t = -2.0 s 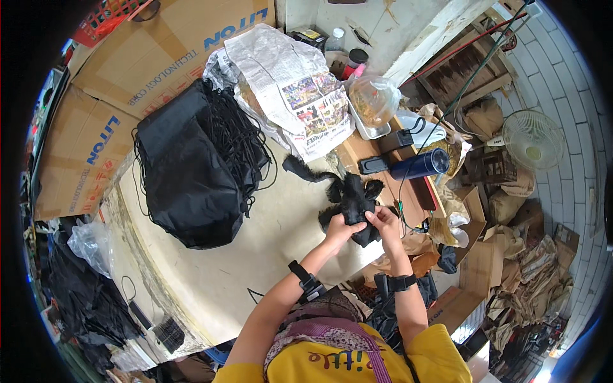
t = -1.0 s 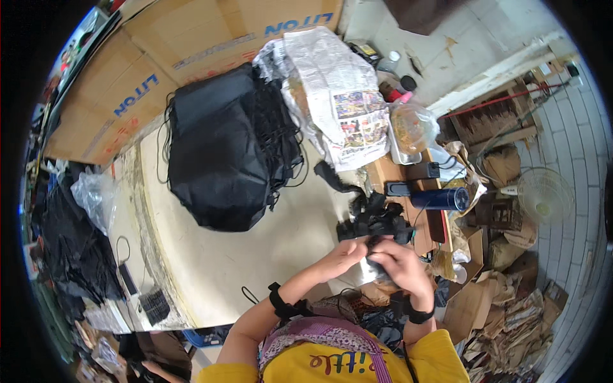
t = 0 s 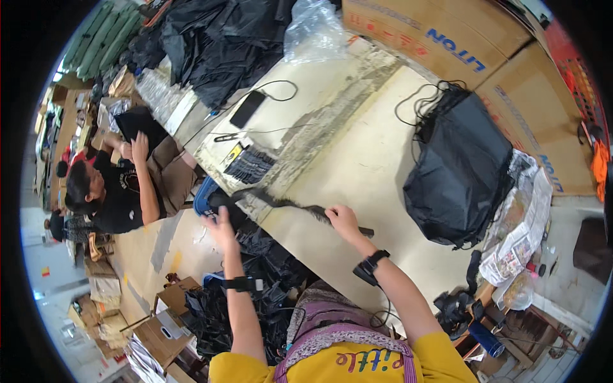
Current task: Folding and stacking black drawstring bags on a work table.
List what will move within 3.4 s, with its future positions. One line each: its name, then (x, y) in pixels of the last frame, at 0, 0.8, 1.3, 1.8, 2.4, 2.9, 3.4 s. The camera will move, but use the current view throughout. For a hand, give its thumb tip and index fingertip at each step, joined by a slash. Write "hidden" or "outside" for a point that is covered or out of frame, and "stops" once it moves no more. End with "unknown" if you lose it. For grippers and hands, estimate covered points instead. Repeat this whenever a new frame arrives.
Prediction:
frayed black fabric strip: (292, 204) (274, 184) (285, 186) stops
black drawstring bag: (458, 170) (458, 170) (458, 170) (458, 170) (414, 235) (389, 252) (383, 250)
left hand: (229, 207)/(215, 205) (273, 202)/(263, 190) (288, 205)/(279, 193) (387, 225)/(394, 210) (356, 291)/(361, 288) (367, 273)/(375, 249) (342, 252)/(332, 238)
right hand: (329, 211)/(332, 213) (306, 232)/(309, 207) (348, 248)/(352, 225) (436, 314)/(446, 302) (431, 280)/(423, 270) (416, 292)/(420, 287) (384, 293)/(397, 275)

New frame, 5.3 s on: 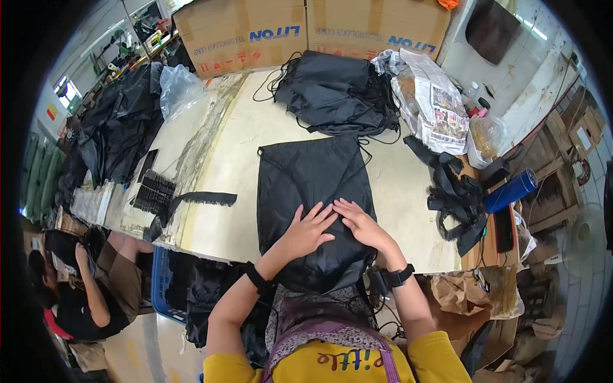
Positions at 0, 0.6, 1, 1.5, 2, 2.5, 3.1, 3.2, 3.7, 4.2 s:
black drawstring bag: (316, 211) (313, 211) (315, 217) (313, 203) (315, 208) (310, 210) (305, 216) (305, 216) (310, 215) (290, 228)
left hand: (329, 237)/(333, 214) (320, 241)/(329, 218) (254, 272)/(273, 250) (264, 222)/(257, 221) (283, 203)/(274, 193) (314, 229)/(296, 202) (312, 240)/(286, 211) (312, 237)/(287, 212) (319, 242)/(296, 212) (305, 243)/(293, 221)
right hand: (347, 218)/(339, 204) (349, 226)/(337, 210) (376, 258)/(368, 247) (355, 226)/(362, 227) (347, 229)/(356, 234) (331, 231)/(339, 239) (312, 213)/(294, 203) (314, 213)/(302, 200) (366, 195)/(362, 188) (334, 270)/(296, 261)

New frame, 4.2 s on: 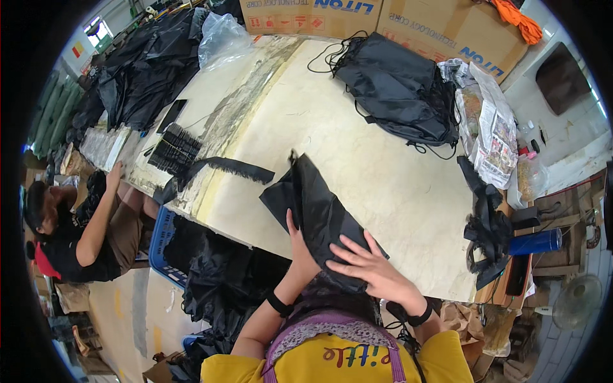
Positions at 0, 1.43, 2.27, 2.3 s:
left hand: (338, 241)/(330, 214) (302, 175)/(301, 160) (326, 210)/(326, 187) (331, 212)/(330, 187)

